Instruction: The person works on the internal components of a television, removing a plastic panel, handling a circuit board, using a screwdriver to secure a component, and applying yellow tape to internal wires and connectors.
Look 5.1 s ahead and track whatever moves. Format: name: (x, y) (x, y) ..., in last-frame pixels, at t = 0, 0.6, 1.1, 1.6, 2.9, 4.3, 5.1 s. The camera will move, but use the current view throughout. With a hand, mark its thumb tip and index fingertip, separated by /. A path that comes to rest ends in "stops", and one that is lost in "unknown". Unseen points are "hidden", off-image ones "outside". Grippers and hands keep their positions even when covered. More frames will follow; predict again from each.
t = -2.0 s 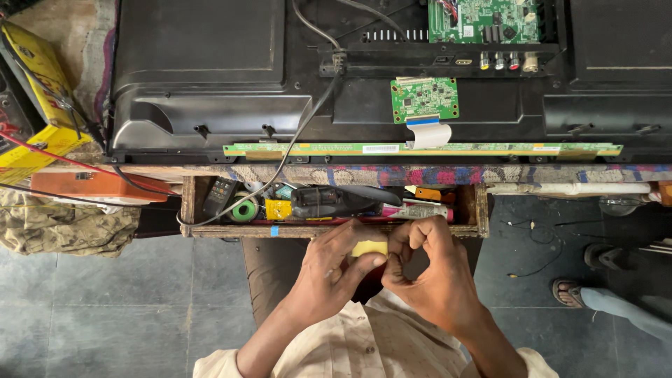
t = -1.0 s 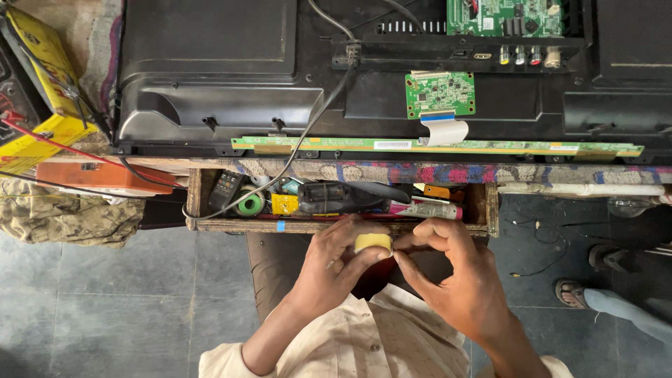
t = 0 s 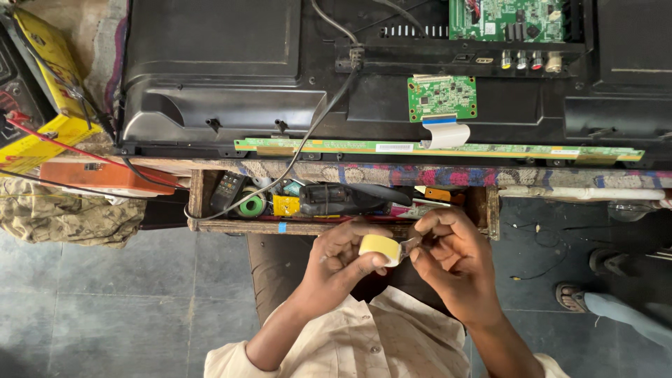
yellow tape roll: (380, 250) (361, 229) (377, 232) (382, 236) (387, 242) (364, 234) (366, 235)
left hand: (382, 257)/(386, 237) (341, 219)/(366, 210) (367, 230)/(384, 206) (377, 234)/(393, 212) (389, 242)/(398, 222) (372, 244)/(367, 228) (353, 234)/(374, 223)
right hand: (415, 251)/(422, 227) (452, 252)/(437, 261) (416, 248)/(434, 222) (408, 250)/(410, 227) (411, 254)/(414, 247) (468, 210)/(466, 194) (451, 220)/(453, 204)

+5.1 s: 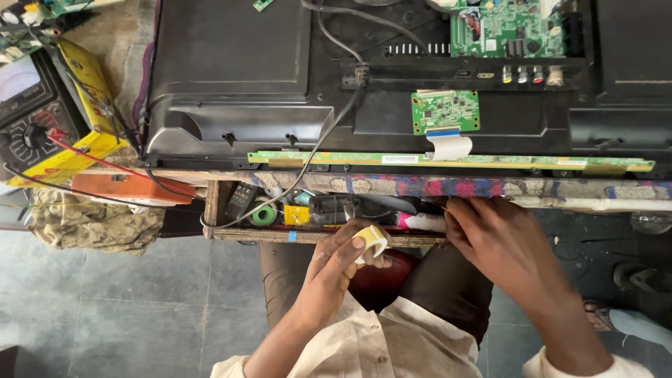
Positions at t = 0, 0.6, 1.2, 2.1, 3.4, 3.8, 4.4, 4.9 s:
yellow tape roll: (370, 243) (372, 256) (376, 262) (377, 263) (380, 264) (381, 266) (384, 265) (379, 261)
left hand: (357, 241)/(377, 231) (374, 258)/(381, 262) (387, 273)/(385, 264) (385, 275)/(386, 268) (387, 283)/(389, 271) (390, 288)/(391, 269) (389, 287)/(393, 271) (385, 280)/(389, 268)
right hand: (453, 227)/(454, 211) (399, 267)/(398, 255) (397, 272)/(398, 254) (401, 270)/(398, 261) (400, 282)/(399, 263) (404, 294)/(404, 262) (402, 274)/(412, 266) (403, 283)/(399, 257)

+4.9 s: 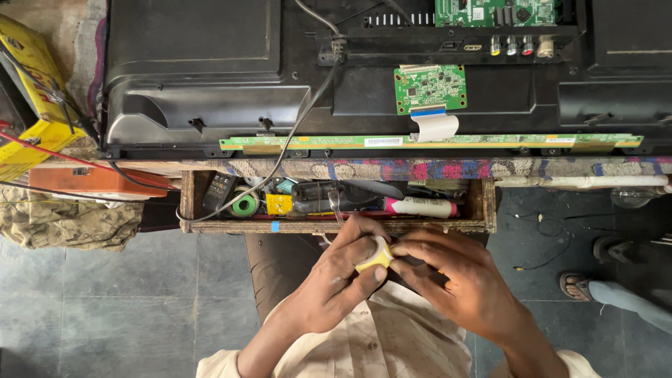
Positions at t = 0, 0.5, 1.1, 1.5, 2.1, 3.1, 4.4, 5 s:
yellow tape roll: (375, 253) (375, 255) (369, 252) (377, 256) (368, 248) (374, 245) (371, 244) (367, 238)
orange utility knife: hidden (441, 268) (436, 279) (437, 263) (439, 241) (430, 245) (436, 245) (430, 248)
left hand: (381, 273)/(385, 260) (382, 280)/(386, 260) (378, 277)/(380, 258) (379, 283)/(386, 265) (374, 263)/(377, 251) (376, 262)/(376, 249) (373, 263)/(375, 249) (369, 259)/(373, 240)
right hand: (399, 275)/(395, 248) (403, 270)/(399, 254) (395, 270)/(395, 249) (396, 264)/(408, 268) (413, 244)/(414, 247) (397, 255)/(397, 247) (397, 256)/(395, 249) (394, 245)/(389, 234)

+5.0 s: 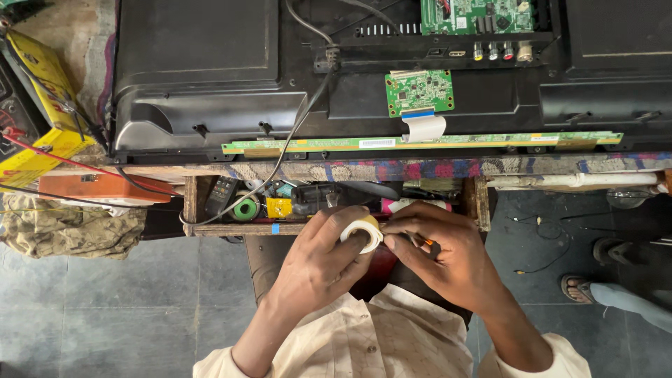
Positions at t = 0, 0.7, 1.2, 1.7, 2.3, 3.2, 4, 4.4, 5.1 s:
orange utility knife: (425, 243) (425, 236) (419, 242) (412, 243) (422, 242) (416, 239) (427, 231) (412, 230) (408, 227)
left hand: (365, 255)/(369, 237) (367, 257)/(369, 238) (367, 257)/(368, 235) (365, 268)/(368, 251) (357, 263)/(359, 247) (358, 272)/(364, 255) (358, 263)/(363, 245) (362, 266)/(363, 251) (358, 274)/(363, 254)
right hand: (390, 241)/(384, 230) (391, 239)/(387, 232) (387, 239)/(386, 227) (389, 251)/(393, 236) (388, 246)/(382, 240) (384, 256)/(387, 249) (385, 247)/(383, 241) (388, 249)/(397, 245) (396, 254)/(407, 256)

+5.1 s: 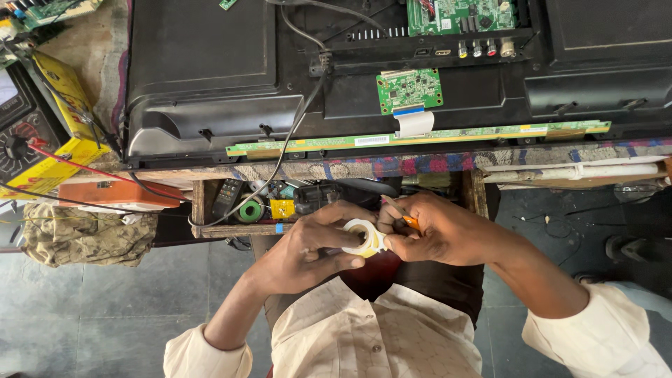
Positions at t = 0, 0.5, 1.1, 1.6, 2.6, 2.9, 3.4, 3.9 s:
yellow tape roll: (361, 238) (360, 241) (352, 248) (349, 234) (348, 213) (315, 141) (320, 108) (343, 114)
orange utility knife: (407, 218) (408, 221) (423, 218) (433, 223) (467, 196) hidden hidden hidden
small green circuit board: (410, 90) (410, 90) (410, 90) (410, 90) (410, 90) (410, 90) (410, 64) (410, 58)
left hand: (360, 266)/(364, 246) (354, 268)/(362, 250) (338, 273)/(351, 258) (350, 258)/(357, 237) (344, 238)/(351, 218) (321, 177)/(325, 146) (326, 144)/(324, 106) (346, 146)/(347, 116)
right hand: (397, 245)/(407, 247) (393, 244)/(415, 245) (406, 247)/(404, 250) (389, 251)/(392, 233) (448, 207)/(442, 199) (478, 96)/(487, 69) (455, 99)/(418, 78) (458, 77)/(437, 58)

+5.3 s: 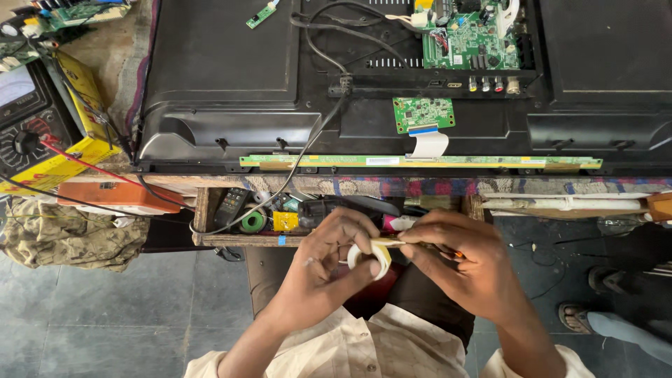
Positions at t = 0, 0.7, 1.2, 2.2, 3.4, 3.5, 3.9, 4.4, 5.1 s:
yellow tape roll: (369, 259) (363, 256) (371, 262) (352, 271) (343, 274) (343, 274) (343, 276) (342, 278) (350, 282)
orange utility knife: (452, 253) (444, 258) (440, 261) (402, 273) (389, 286) (390, 286) (386, 279) hidden hidden
left hand: (377, 272)/(369, 250) (370, 259)/(364, 251) (384, 251)/(372, 249) (362, 259)/(358, 254) (357, 260)/(350, 256) (356, 261)/(349, 256) (357, 263)/(349, 258) (357, 264)/(348, 258) (362, 268)/(356, 261)
right hand: (406, 250)/(404, 234) (420, 254)/(409, 242) (435, 256)/(410, 232) (389, 267)/(391, 253) (371, 272)/(371, 257) (373, 272)/(373, 257) (372, 276)/(371, 258) (375, 280)/(370, 256) (372, 277)/(373, 264)

